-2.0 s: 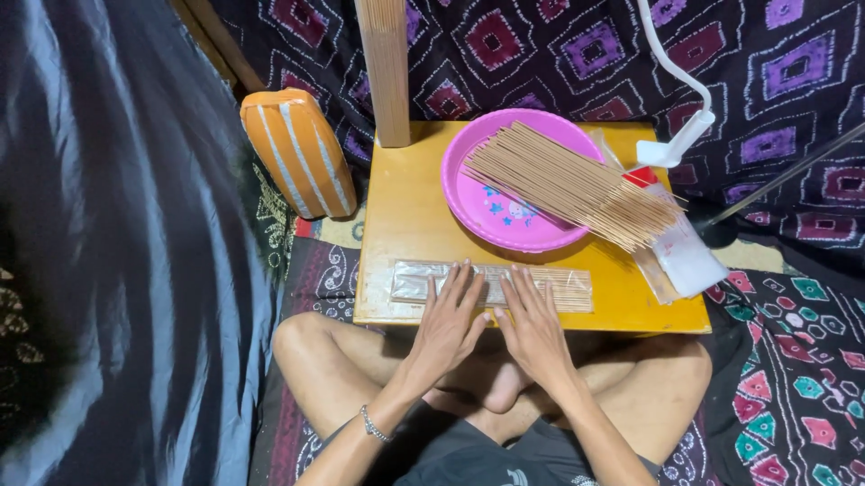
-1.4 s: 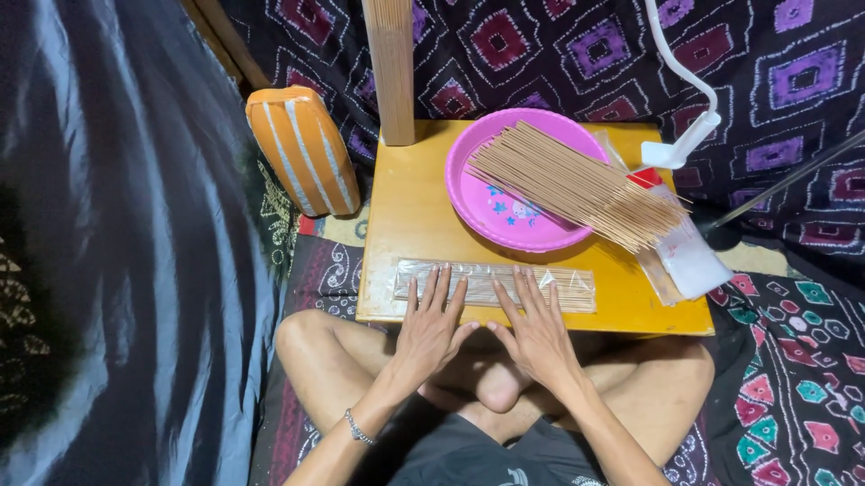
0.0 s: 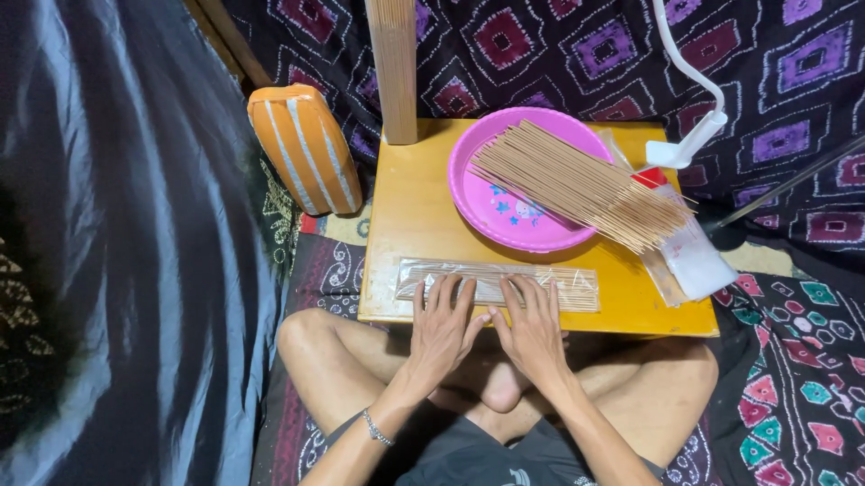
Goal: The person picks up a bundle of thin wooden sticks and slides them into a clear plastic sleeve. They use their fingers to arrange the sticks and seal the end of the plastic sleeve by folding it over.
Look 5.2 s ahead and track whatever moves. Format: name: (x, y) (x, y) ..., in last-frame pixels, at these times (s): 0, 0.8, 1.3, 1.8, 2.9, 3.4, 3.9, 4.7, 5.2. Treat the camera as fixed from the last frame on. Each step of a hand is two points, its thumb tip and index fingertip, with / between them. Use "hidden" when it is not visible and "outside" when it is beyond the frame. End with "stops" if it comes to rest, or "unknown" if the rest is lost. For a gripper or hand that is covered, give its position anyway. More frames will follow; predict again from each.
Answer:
left hand: (489, 314)/(475, 280) (486, 309)/(468, 275) (483, 307)/(468, 275) (484, 307)/(468, 275) (475, 325)/(463, 285) (476, 336)/(466, 295) (471, 331)/(460, 290) (485, 329)/(480, 291) (489, 312)/(474, 284)

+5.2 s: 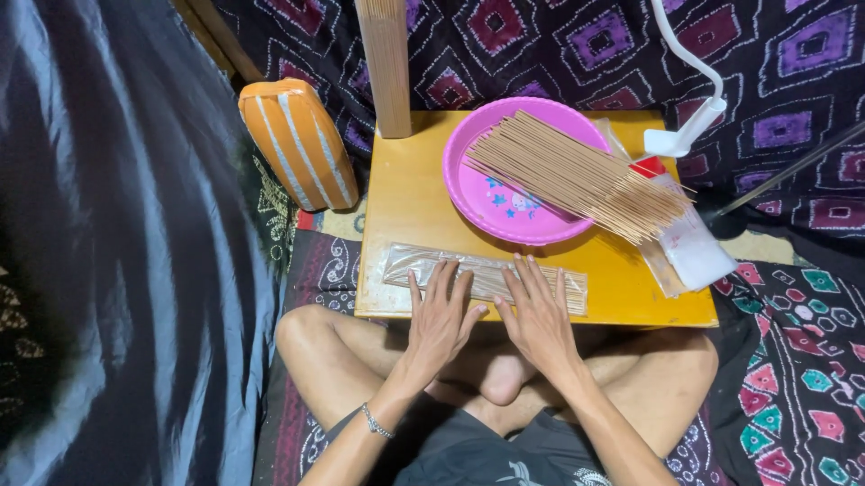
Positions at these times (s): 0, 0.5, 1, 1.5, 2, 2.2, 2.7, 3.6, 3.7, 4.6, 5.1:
clear plastic sleeve of sticks: (485, 279) (468, 302) (464, 313) (468, 309) (475, 309) (496, 289) (506, 288) (475, 277) stops
left hand: (485, 304)/(470, 276) (470, 289)/(457, 282) (455, 280)/(452, 253) (459, 283)/(457, 254) (456, 279)/(452, 258) (459, 303)/(448, 276) (472, 328)/(464, 292) (471, 322)/(456, 287) (481, 317)/(465, 281) (492, 319)/(488, 278) (490, 315)/(489, 279)
right hand: (496, 299)/(505, 269) (493, 301)/(496, 300) (468, 292)/(465, 268) (469, 287)/(465, 265) (482, 298)/(471, 274) (502, 282)/(485, 266) (487, 310)/(494, 280) (551, 307)/(573, 272) (551, 307)/(571, 274) (585, 290)/(563, 266) (577, 281)/(576, 274)

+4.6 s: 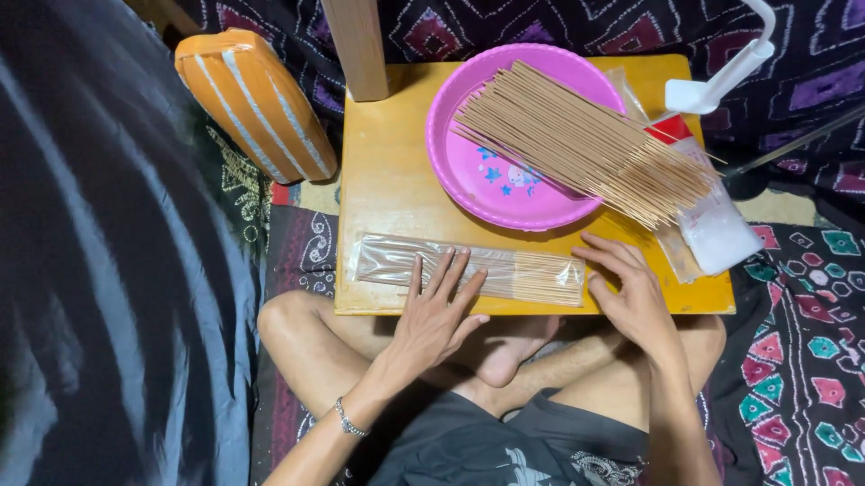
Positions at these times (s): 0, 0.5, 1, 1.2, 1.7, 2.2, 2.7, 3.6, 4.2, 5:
left hand: (490, 319)/(485, 271) (488, 314)/(486, 272) (488, 313)/(487, 271) (488, 312)/(485, 271) (488, 310)/(485, 268) (486, 312)/(484, 272) (496, 301)/(485, 264) (506, 281)/(494, 241) stops
right hand: (595, 280)/(571, 254) (586, 270)/(586, 262) (585, 275)/(587, 272) (607, 262)/(614, 262) (575, 282)/(591, 274) (581, 261)/(595, 254) (601, 272)/(580, 246) (600, 262)/(607, 258) (580, 309)/(586, 289) (574, 315)/(588, 290)

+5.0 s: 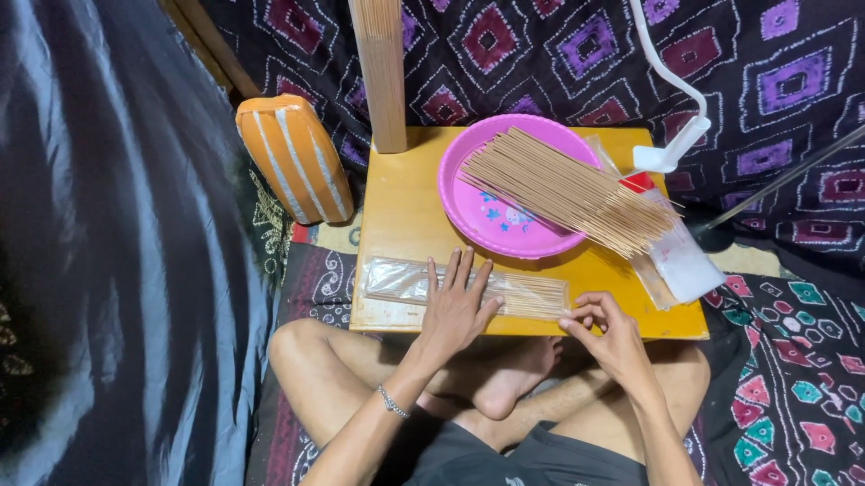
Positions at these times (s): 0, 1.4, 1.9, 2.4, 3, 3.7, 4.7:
clear plastic sleeve of sticks: (465, 289) (470, 287) (482, 287) (490, 282) (505, 269) (505, 269) (489, 282)
single thin wooden stick: hidden hidden hidden hidden (562, 209) (547, 201) (578, 272)
left hand: (501, 297)/(491, 264) (500, 327)/(490, 283) (479, 335)/(470, 288) (483, 289)/(482, 277) (555, 220)/(557, 206) (553, 206)/(558, 199) (497, 276)/(490, 273)
right hand: (565, 328)/(575, 305) (556, 309)/(579, 278) (490, 338)/(503, 295) (552, 293)/(555, 277) (596, 228)/(600, 227) (610, 228)/(615, 223) (558, 283)/(561, 273)

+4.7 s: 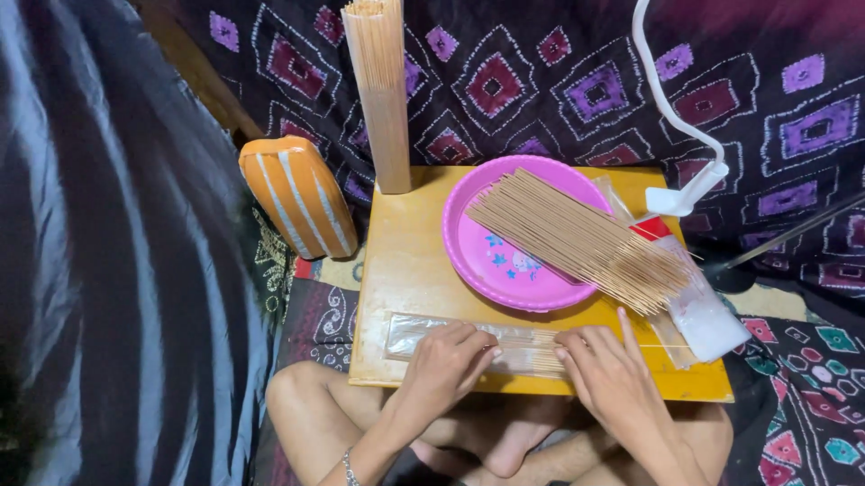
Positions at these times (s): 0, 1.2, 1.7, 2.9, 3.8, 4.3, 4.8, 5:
clear plastic sleeve of sticks: (487, 346) (426, 334) (425, 337) (426, 340) (431, 337) stops
single thin wooden stick: (581, 347) (668, 419) (629, 389) (556, 361) (556, 365) (534, 367) (512, 366) (496, 362)
left hand: (494, 350)/(486, 347) (478, 365)/(457, 327) (488, 372)/(476, 326) (461, 376)/(429, 313) (468, 371)/(439, 312) stops
right hand: (560, 355)/(564, 341) (572, 364)/(571, 352) (540, 365)/(528, 354) (551, 368)/(554, 359) (561, 380)/(564, 362) (560, 380)/(565, 366) (561, 380)/(566, 367) (555, 375)/(560, 367)

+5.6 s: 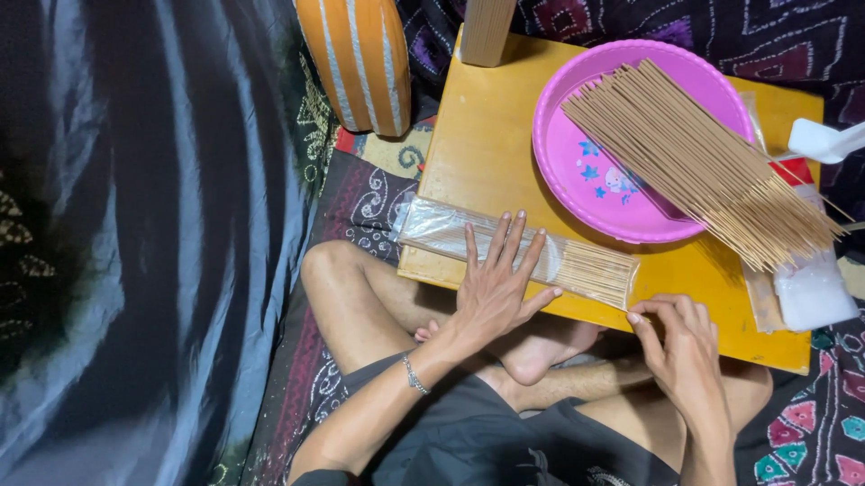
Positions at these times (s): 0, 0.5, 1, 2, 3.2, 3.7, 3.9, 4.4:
clear plastic sleeve of sticks: (519, 252) (519, 251) (519, 252) (571, 262) (572, 270) (569, 259) stops
left hand: (560, 291)/(539, 230) (561, 293)/(541, 231) (561, 293)/(541, 232) (565, 295)/(571, 254) (545, 318)/(544, 267) (543, 310)/(541, 258) (559, 314)/(556, 257) (571, 318)/(575, 271)
right hand: (634, 321)/(638, 313) (631, 318)/(637, 311) (643, 325)/(651, 310) (578, 294)/(601, 259) (554, 324)/(588, 279) (613, 317)/(654, 282) (659, 328)/(715, 297) (666, 332)/(707, 298)

